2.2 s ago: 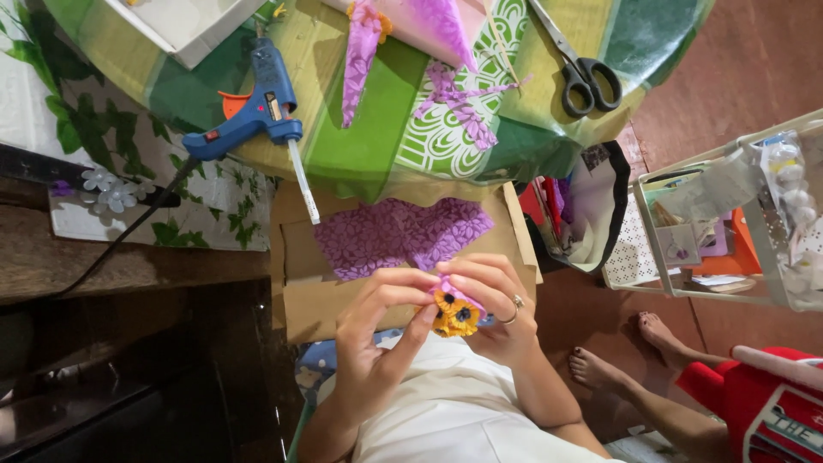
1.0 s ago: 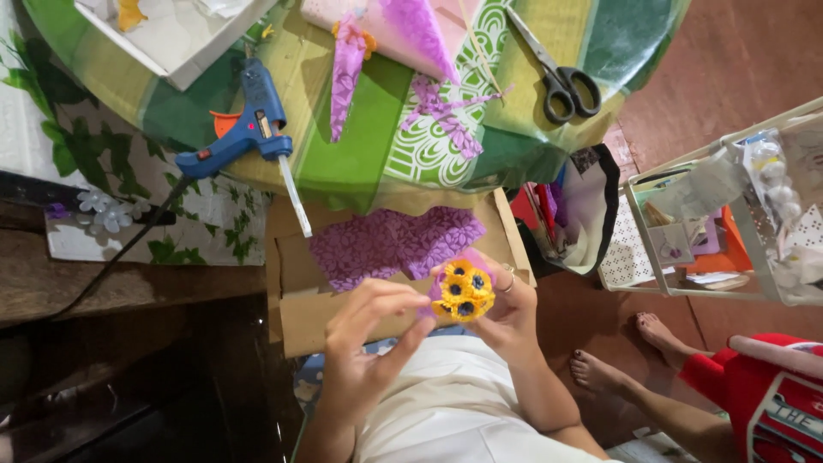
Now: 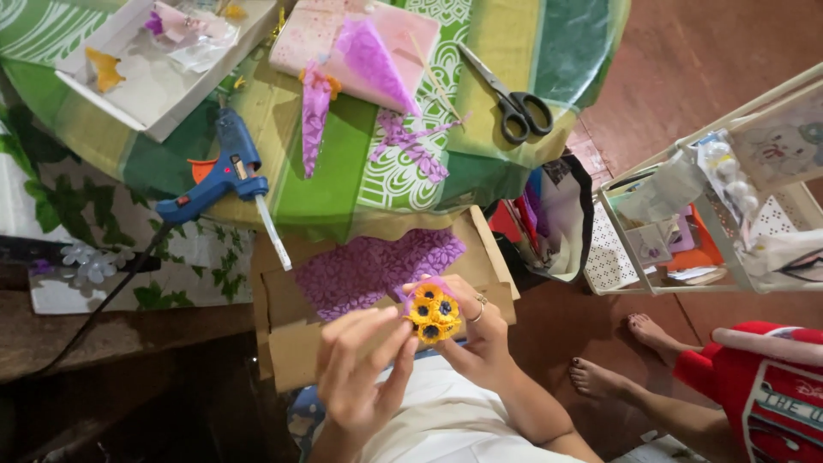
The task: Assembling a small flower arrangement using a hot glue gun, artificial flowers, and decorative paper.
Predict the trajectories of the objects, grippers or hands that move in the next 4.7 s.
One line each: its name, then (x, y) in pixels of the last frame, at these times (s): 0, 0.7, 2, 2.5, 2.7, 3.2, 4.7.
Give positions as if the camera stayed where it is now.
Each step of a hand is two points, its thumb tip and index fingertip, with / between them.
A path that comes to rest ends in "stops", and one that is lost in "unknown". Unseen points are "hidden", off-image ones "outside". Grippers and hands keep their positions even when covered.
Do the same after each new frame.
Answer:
yellow flower bouquet in purple paper cone: (431, 311) (420, 316) (421, 306) (414, 309) (412, 309) (402, 314) (437, 293)
left hand: (415, 338)/(410, 324) (405, 346)/(404, 326) (401, 341)/(402, 323) (399, 336)/(394, 324) (401, 335)/(392, 322) (401, 336)/(388, 314) (376, 341)/(349, 319)
right hand: (421, 340)/(426, 286) (412, 342)/(414, 292) (424, 338)/(413, 282) (410, 333)/(410, 284) (408, 333)/(406, 282) (404, 323)/(398, 289) (434, 322)/(438, 266)

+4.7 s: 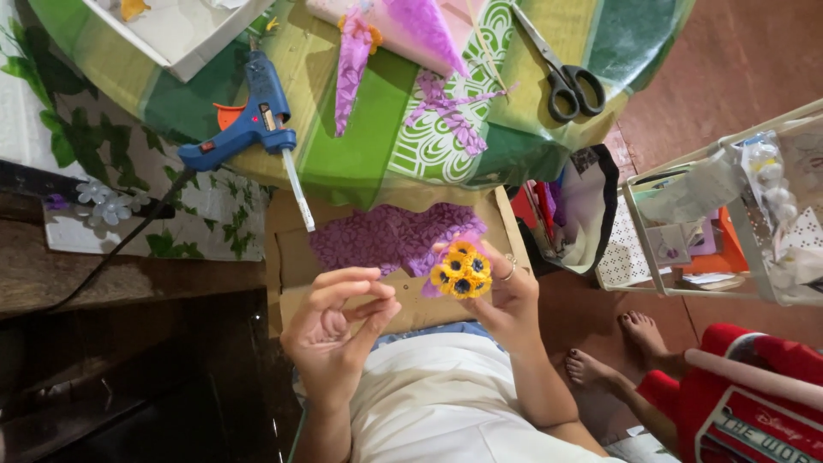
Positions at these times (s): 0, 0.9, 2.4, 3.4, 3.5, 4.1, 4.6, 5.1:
yellow flower bouquet in purple paper cone: (459, 270) (420, 269) (412, 306) (418, 289) (418, 289) (401, 264) (376, 269) (365, 280)
left hand: (395, 313)/(370, 288) (431, 304)/(422, 268) (431, 327)/(425, 269) (430, 316)/(424, 261) (430, 317)/(424, 261) (417, 295)/(399, 255) (414, 286)/(394, 255) (416, 276)/(395, 256)
right hand: (453, 299)/(463, 243) (446, 288)/(435, 255) (445, 308)/(437, 284) (423, 336)/(420, 297) (423, 335)/(420, 294) (418, 339)/(415, 309) (394, 301)/(393, 267) (413, 283)/(403, 256)

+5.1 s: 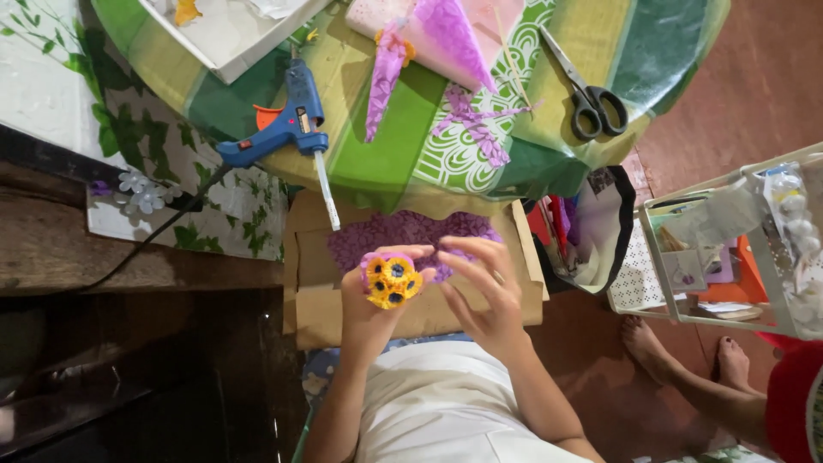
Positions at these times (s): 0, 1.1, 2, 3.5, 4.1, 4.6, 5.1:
yellow flower bouquet in purple paper cone: (391, 279) (412, 275) (407, 281) (408, 278) (410, 296) (425, 297) (417, 298)
left hand: (441, 279)/(422, 258) (433, 283)/(423, 251) (445, 291)/(434, 277) (443, 286)/(429, 278) (440, 311)/(436, 283) (449, 312)/(445, 280) (451, 290)/(449, 286)
right hand: (438, 285)/(431, 258) (425, 322)/(417, 289) (438, 308)/(419, 264) (431, 329)/(427, 289) (448, 332)/(439, 292) (432, 344)/(421, 306) (463, 333)/(433, 284)

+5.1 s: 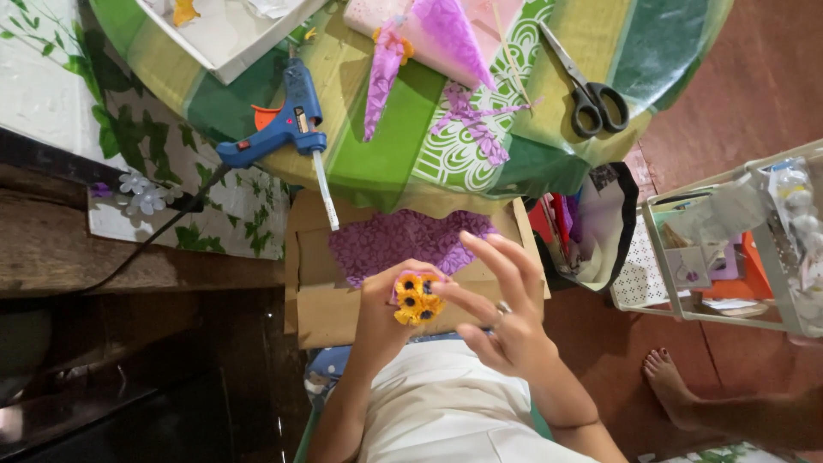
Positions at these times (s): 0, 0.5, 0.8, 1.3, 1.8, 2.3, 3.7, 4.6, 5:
yellow flower bouquet in purple paper cone: (415, 297) (402, 282) (394, 281) (383, 272) (380, 182) (276, 190) (303, 206) (312, 160) (319, 161)
orange-yellow flower bouquet in purple paper cone: (383, 73) (383, 73) (383, 73) (383, 73) (383, 73) (364, 66) outside (362, 91) (385, 115)
left hand: (450, 289)/(448, 285) (443, 304)/(417, 290) (442, 301)/(414, 295) (435, 276)/(401, 283) (405, 212)/(382, 160) (322, 200)/(291, 168) (285, 208)/(287, 189) (372, 135)/(351, 111) (390, 145)/(366, 115)
right hand: (461, 332)/(432, 283) (468, 320)/(456, 276) (464, 274)/(455, 248) (447, 266)/(432, 242) (393, 220)/(383, 183) (366, 111)/(336, 93) outside (362, 118)/(362, 66) (391, 132)/(388, 99)

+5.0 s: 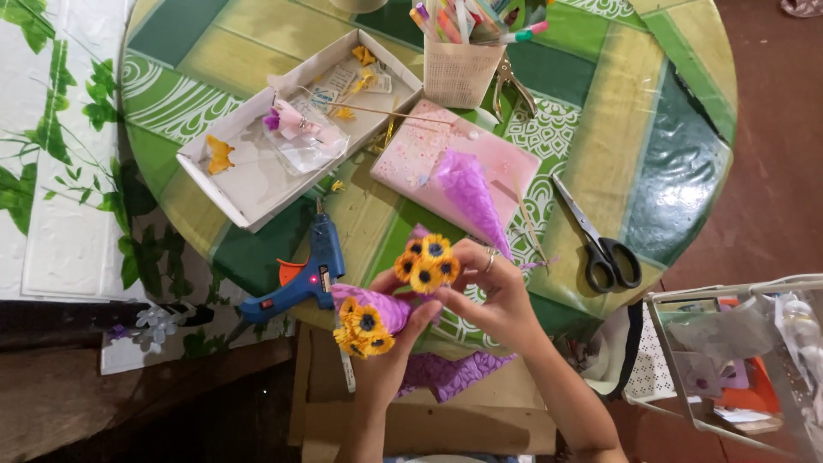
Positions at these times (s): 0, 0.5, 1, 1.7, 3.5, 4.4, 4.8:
yellow flower bouquet in purple paper cone: (365, 323) (384, 313) (384, 307) (381, 302) (380, 314) (388, 324) (388, 328)
orange-yellow flower bouquet in purple paper cone: (427, 262) (431, 269) (434, 265) (431, 261) (433, 269) (442, 275) (443, 279)
left hand: (436, 309)/(411, 271) (441, 304)/(417, 262) (441, 300)/(417, 260) (441, 292)/(413, 254) (440, 299)/(415, 260) (446, 302)/(419, 260) (450, 304)/(423, 262)
right hand: (437, 295)/(435, 264) (446, 301)/(449, 290) (460, 298)/(463, 293) (773, 386)/(762, 379) (804, 426)/(807, 442) (503, 305)/(508, 308) (481, 298)/(486, 296)

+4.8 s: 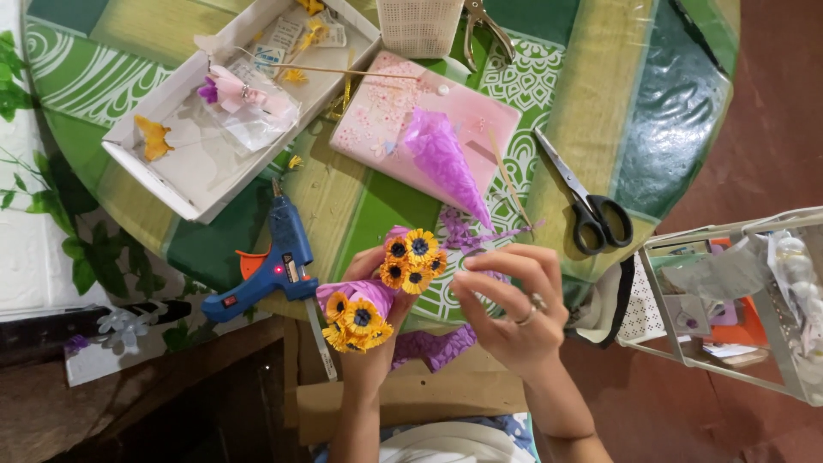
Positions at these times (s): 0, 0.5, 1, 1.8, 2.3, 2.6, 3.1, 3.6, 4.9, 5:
yellow flower bouquet in purple paper cone: (355, 318) (353, 322) (359, 335) (354, 322) (361, 310) (370, 309) (379, 308) (372, 308) (370, 306) (366, 295)
orange-yellow flower bouquet in purple paper cone: (411, 260) (410, 263) (417, 274) (411, 274) (416, 269) (427, 270) (432, 270) (429, 267) (468, 266) (463, 260)
left hand: (421, 285)/(389, 242) (419, 294)/(390, 250) (425, 295)/(399, 250) (415, 300)/(395, 259) (420, 295)/(405, 251) (428, 300)/(418, 252) (428, 293)/(417, 255) (426, 291)/(414, 255) (419, 323)/(413, 273) (421, 314)/(413, 268)
right hand: (452, 280)/(457, 279) (444, 282)/(453, 285) (450, 296)/(456, 295) (505, 309)/(527, 327) (482, 282)/(491, 272) (505, 251)/(537, 282) (432, 242)/(421, 243) (435, 225)/(429, 239) (455, 302)/(461, 263) (456, 297)/(460, 256)

